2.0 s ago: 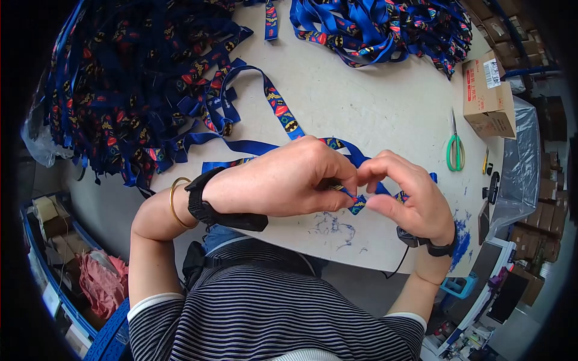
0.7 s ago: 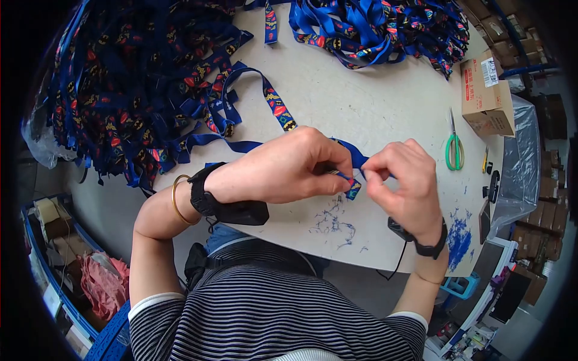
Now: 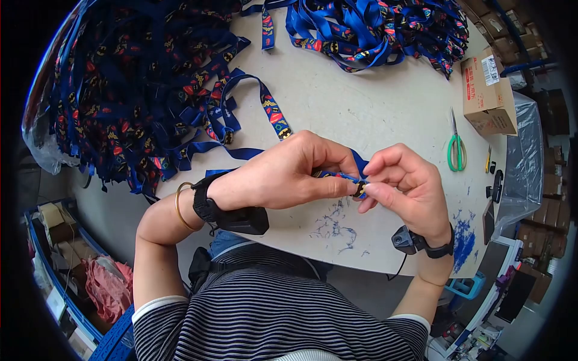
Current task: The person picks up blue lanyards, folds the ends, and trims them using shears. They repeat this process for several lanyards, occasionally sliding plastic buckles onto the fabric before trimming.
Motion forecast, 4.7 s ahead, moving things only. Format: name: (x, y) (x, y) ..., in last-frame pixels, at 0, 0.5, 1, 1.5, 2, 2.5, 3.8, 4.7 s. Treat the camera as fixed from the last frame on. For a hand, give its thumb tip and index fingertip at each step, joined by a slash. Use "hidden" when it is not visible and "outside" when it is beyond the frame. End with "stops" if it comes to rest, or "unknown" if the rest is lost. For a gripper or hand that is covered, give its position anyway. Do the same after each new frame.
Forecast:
green-handled shears: (456, 143) (456, 143) (456, 142) (487, 159) (391, 256) (371, 244) (369, 230) (447, 150)
blue printed lanyard: (278, 122) (278, 123) (274, 100) (257, 102) (257, 113) (261, 116) (272, 121) (270, 117)
left hand: (355, 192)/(355, 190) (352, 194)/(347, 186) (351, 164)/(351, 164) (347, 155)/(350, 153) (349, 163)/(355, 170) (348, 161)/(350, 166) (355, 193)/(357, 192) (355, 178)/(355, 181)
right hand: (373, 186)/(369, 173) (363, 188)/(367, 175) (462, 153)/(468, 154) (475, 181)/(466, 159) (369, 296)/(366, 254) (378, 304)/(361, 247) (366, 282)/(360, 234) (451, 148)/(456, 146)

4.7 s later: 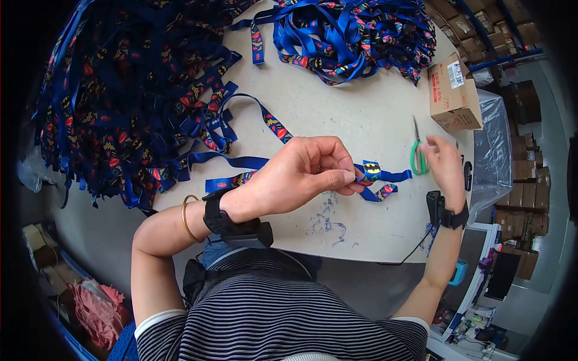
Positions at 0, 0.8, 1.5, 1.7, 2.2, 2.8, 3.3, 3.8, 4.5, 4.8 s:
blue printed lanyard: (277, 127) (366, 177) (279, 123) (277, 120) (343, 166) (357, 123) (320, 157) (381, 148) hidden hidden
blue printed lanyard: (248, 162) (248, 162) (248, 162) (248, 162) (248, 162) (248, 162) (248, 162) (248, 162) (301, 151) (304, 144)
blue printed lanyard: (393, 177) (393, 177) (393, 177) (393, 177) (393, 177) (393, 177) (393, 177) (393, 177) (308, 167) (315, 171)
left hand: (352, 174)/(351, 177) (319, 211)/(319, 185) (359, 166)/(353, 173) (357, 165)/(350, 173) (348, 164)/(341, 165) (278, 146)/(264, 157) (244, 194)/(250, 184) (374, 165)/(406, 121) unknown
right hand: (421, 145)/(426, 144) (402, 170)/(400, 165) (376, 157)/(376, 159) (375, 181)/(377, 179) (396, 142)/(394, 147) (491, 129)/(490, 135) (481, 125)/(481, 130) (432, 146)/(423, 143) (373, 190)/(379, 184) (378, 180)/(378, 171)

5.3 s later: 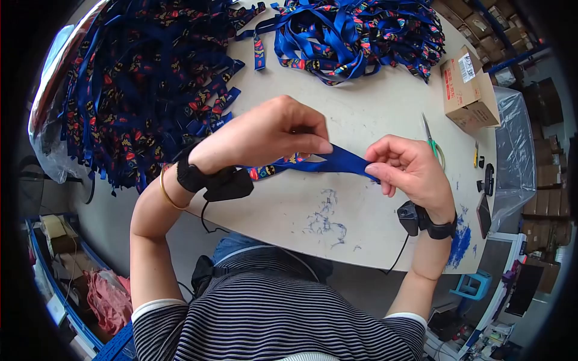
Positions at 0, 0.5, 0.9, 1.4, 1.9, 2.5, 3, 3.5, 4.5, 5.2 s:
blue printed lanyard: (336, 153) (291, 118) (330, 138) (325, 161) (327, 166) (316, 154) (311, 150) (312, 152) (310, 152) (315, 162)
blue printed lanyard: (314, 167) (335, 161) (315, 159) (372, 161) stops
left hand: (326, 151)/(319, 151) (328, 177)/(348, 138) (314, 142)/(312, 140) (322, 163)/(325, 161) (319, 168)/(324, 163) (328, 171)/(327, 168) (327, 163)/(326, 167) (326, 166)/(328, 166) (325, 168)/(327, 168) (326, 176)/(327, 176)
right hand: (370, 170)/(368, 163) (358, 162)/(359, 152) (365, 162)/(366, 153) (341, 164)/(343, 152) (334, 173)/(340, 159) (342, 164)/(345, 152) (348, 168)/(351, 155) (348, 163)/(350, 151) (346, 169)/(346, 158) (339, 174)/(344, 165)

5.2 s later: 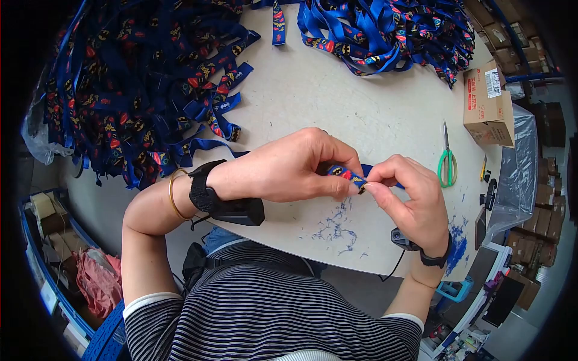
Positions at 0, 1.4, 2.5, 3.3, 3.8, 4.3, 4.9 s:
blue printed lanyard: (348, 175) (399, 122) (403, 145) (405, 141) (411, 135) (185, 127) hidden
blue printed lanyard: (368, 169) (368, 169) (368, 169) (368, 169) (368, 169) (368, 169) (334, 178)
left hand: (358, 194)/(356, 191) (320, 126)/(304, 136) (353, 166)/(352, 172) (351, 175)/(347, 179) (362, 149)/(343, 165) unknown
right hand: (369, 190)/(377, 180) (533, 153)/(529, 159) (368, 179)/(380, 169) (375, 172)/(382, 166) (376, 161)/(371, 145) (457, 128)/(458, 130) (436, 190)/(438, 181)

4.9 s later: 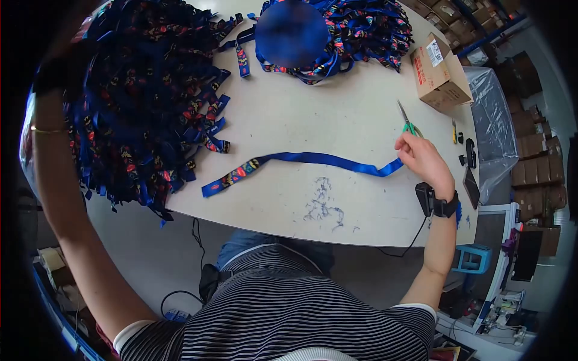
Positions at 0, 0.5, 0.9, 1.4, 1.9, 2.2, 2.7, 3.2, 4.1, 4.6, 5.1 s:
blue printed lanyard: (303, 157) (243, 149) (237, 143) (239, 146) stops
left hand: outside (331, 153)/(334, 128) (326, 145)/(324, 150) (321, 149)/(326, 160) (321, 147)/(328, 159) (325, 154)/(331, 165) (325, 142)/(330, 152) (326, 149)/(332, 154) (321, 152)/(324, 151) (321, 156)/(324, 152) (321, 162)/(324, 158)
right hand: (402, 155)/(400, 147) (357, 130)/(352, 126) (344, 139)/(344, 133) (334, 149)/(331, 136) (339, 153)/(343, 146) (345, 137)/(346, 120) (341, 141)/(342, 130) (346, 135)/(350, 130) (342, 147)/(343, 138) (338, 149)/(337, 141) (339, 153)/(341, 147)

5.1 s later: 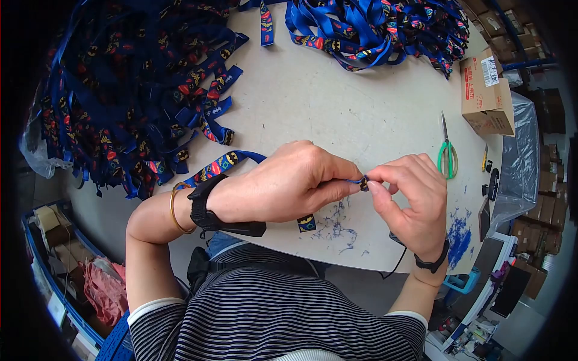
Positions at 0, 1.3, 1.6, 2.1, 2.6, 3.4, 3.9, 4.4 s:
blue printed lanyard: (242, 155) (235, 155) (228, 158) (296, 215) (370, 160) (308, 115) (237, 96) hidden
left hand: (351, 192)/(356, 184) (357, 174)/(351, 173) (362, 190)/(351, 194) (371, 181)/(366, 190) (334, 163)/(337, 160) (179, 159)/(182, 170) unknown
right hand: (377, 185)/(383, 181) (375, 185)/(381, 178) (380, 187)/(382, 182) (417, 193)/(423, 172) (424, 163)/(431, 157) (483, 116)/(483, 116) (458, 122)/(457, 118) (448, 153)/(459, 148)

